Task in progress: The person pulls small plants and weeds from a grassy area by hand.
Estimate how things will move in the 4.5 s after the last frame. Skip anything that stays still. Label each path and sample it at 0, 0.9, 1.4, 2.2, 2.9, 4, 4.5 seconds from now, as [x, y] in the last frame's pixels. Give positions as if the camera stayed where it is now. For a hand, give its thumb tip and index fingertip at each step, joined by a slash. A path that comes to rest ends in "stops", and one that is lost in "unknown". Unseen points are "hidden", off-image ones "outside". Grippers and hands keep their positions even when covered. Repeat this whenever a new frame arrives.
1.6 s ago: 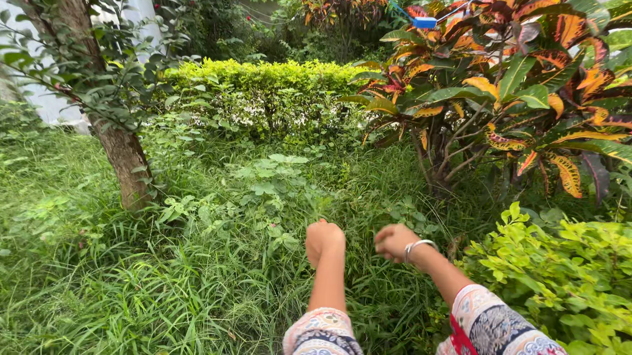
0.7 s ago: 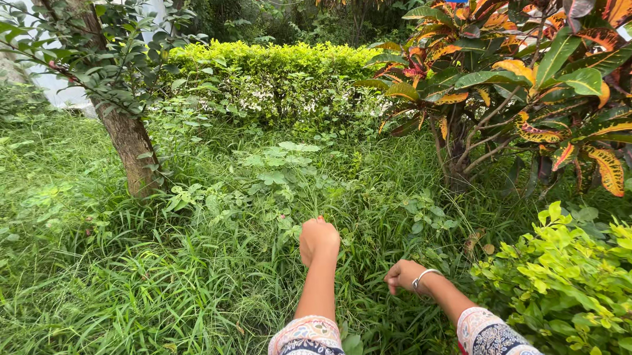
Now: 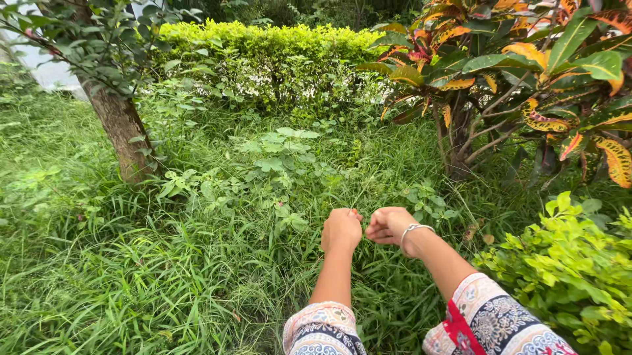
bunch of thin seeding grass stalks: [354, 204] [357, 208] [341, 243] [345, 235] [351, 204] [344, 194] [348, 205]
left hand: [351, 212]/[357, 220] [352, 215]/[358, 231] [340, 251]/[344, 263] [343, 243]/[349, 258] [352, 214]/[362, 223] [344, 208]/[355, 218] [347, 216]/[356, 228]
right hand: [376, 218]/[375, 224] [415, 298]/[393, 295] [390, 288]/[390, 290] [391, 263]/[390, 266] [361, 219]/[366, 219] [413, 258]/[409, 245] [409, 253]/[407, 254]

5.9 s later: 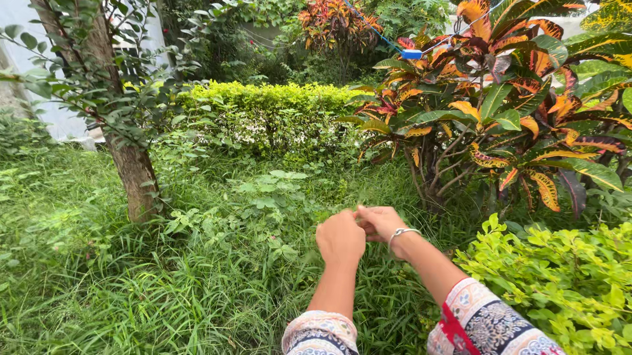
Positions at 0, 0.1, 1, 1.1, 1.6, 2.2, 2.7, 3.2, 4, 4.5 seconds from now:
bunch of thin seeding grass stalks: [355, 209] [360, 212] [350, 252] [348, 258] [353, 257] [360, 243] [356, 241] [353, 252] [390, 260] [319, 281]
left hand: [352, 221]/[352, 219] [353, 225]/[353, 224] [348, 258]/[341, 268] [346, 269]/[339, 275] [347, 269]/[345, 272] [357, 253]/[354, 255] [352, 253]/[350, 256] [352, 261]/[349, 263] [419, 255]/[419, 260] [348, 275]/[345, 273]
right hand: [360, 207]/[353, 217] [376, 213]/[371, 222] [404, 296]/[400, 293] [404, 290]/[404, 288] [399, 279]/[397, 280] [364, 247]/[364, 250] [402, 308]/[396, 301] [390, 312]/[394, 315] [373, 314]/[374, 316] [363, 295]/[362, 298]

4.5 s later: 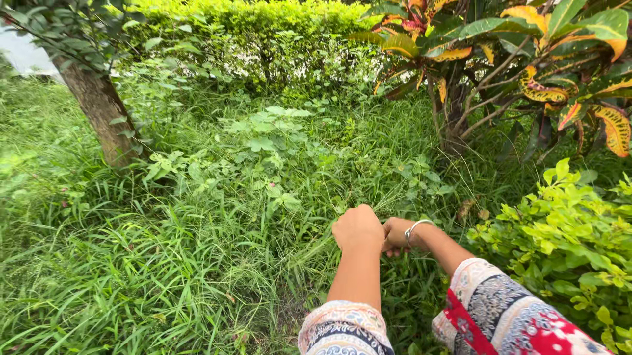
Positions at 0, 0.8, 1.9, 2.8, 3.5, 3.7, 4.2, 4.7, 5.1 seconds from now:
bunch of thin seeding grass stalks: [336, 235] [358, 172] [368, 188] [283, 159] hidden hidden hidden hidden hidden
left hand: [371, 229]/[367, 227] [356, 185]/[358, 189] [368, 207]/[368, 211] [298, 168]/[302, 175] [240, 299]/[214, 303] [247, 291]/[223, 285] [335, 180]/[315, 180] [404, 209]/[397, 196] [387, 226]/[382, 216]
right hand: [384, 249]/[383, 253] [437, 198]/[431, 189] [410, 248]/[410, 245] [299, 177]/[299, 176] [234, 303]/[227, 292] [261, 283]/[262, 275] [326, 173]/[301, 204] [454, 207]/[457, 203] [411, 233]/[412, 233]

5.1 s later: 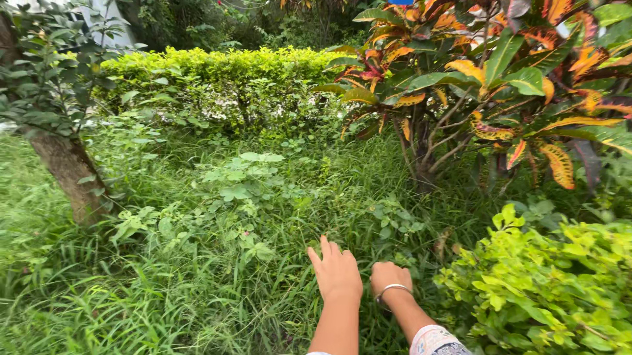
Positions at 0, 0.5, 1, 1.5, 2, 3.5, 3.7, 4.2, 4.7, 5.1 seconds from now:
small bunch of green grass blades: hidden [358, 259] [316, 242] [268, 221] [224, 201] [186, 268] [179, 263] [199, 254] [200, 253] [169, 269]
left hand: [349, 278]/[343, 267] [316, 283]/[309, 270] [330, 252]/[329, 247] [285, 245]/[281, 243] [226, 204]/[219, 201] [187, 279]/[198, 280] [180, 277]/[192, 278] [197, 262]/[207, 258] [192, 254]/[182, 254] [167, 277]/[179, 283]
right hand: [377, 279]/[379, 278] [359, 262]/[357, 265] [320, 221]/[312, 229] [284, 197]/[258, 200] [234, 201]/[221, 207] [308, 276]/[312, 277] [288, 266]/[293, 274] [223, 273]/[229, 283] [210, 251]/[217, 260] [272, 280]/[262, 268]

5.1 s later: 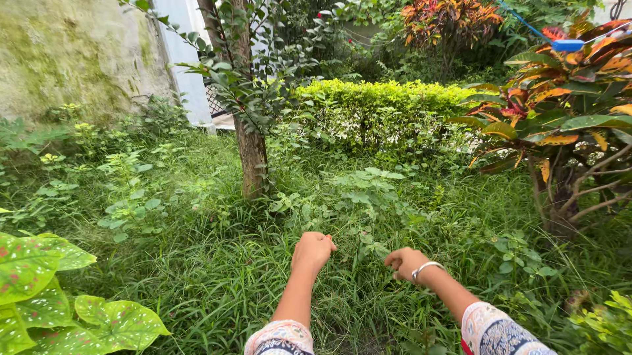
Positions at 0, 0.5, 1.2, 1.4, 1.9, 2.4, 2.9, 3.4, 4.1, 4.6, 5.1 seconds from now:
small bunch of green grass blades: [330, 237] [326, 240] [322, 238] [325, 232] [362, 220] [348, 214] [324, 231] [322, 239] [321, 234] [354, 217] [355, 224]
left hand: [328, 242]/[333, 250] [327, 250]/[332, 255] [320, 248]/[326, 253] [323, 238]/[329, 245] [360, 209]/[361, 220] [347, 216]/[347, 228] [321, 234]/[324, 242] [321, 245]/[327, 254] [319, 239]/[325, 249] [358, 221]/[344, 230] [361, 226]/[361, 246]
right hand: [394, 278]/[385, 265] [363, 291]/[361, 276] [418, 271]/[420, 269] [404, 258]/[412, 262] [364, 240]/[362, 245] [362, 215]/[360, 219] [348, 224]/[343, 224] [368, 294]/[371, 287] [404, 253]/[405, 257] [371, 199]/[357, 217] [367, 186]/[353, 203]

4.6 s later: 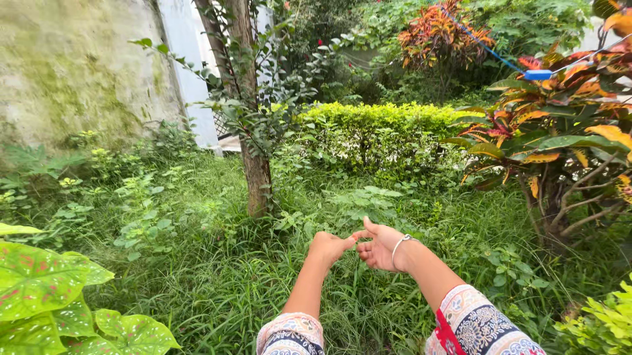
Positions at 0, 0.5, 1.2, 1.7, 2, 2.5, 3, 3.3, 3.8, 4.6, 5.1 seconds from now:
small bunch of green grass blades: [352, 238] [353, 244] [286, 264] [292, 266] [290, 258] [306, 237] [308, 222] [295, 223] [289, 250] [297, 249] [320, 231]
left hand: [355, 241]/[342, 250] [359, 246]/[359, 266] [287, 267]/[288, 276] [291, 275]/[300, 285] [290, 267]/[299, 274] [308, 244]/[314, 248] [308, 225]/[312, 231] [293, 230]/[304, 239] [291, 256]/[297, 260] [296, 258]/[305, 265] [322, 240]/[320, 243]
right hand: [367, 220]/[355, 237] [363, 207]/[350, 224] [342, 292]/[340, 277] [339, 283]/[339, 294] [330, 288]/[334, 295] [344, 254]/[343, 264] [325, 255]/[327, 259] [350, 284]/[351, 289] [337, 283]/[342, 272] [355, 265]/[356, 274] [333, 237]/[321, 240]

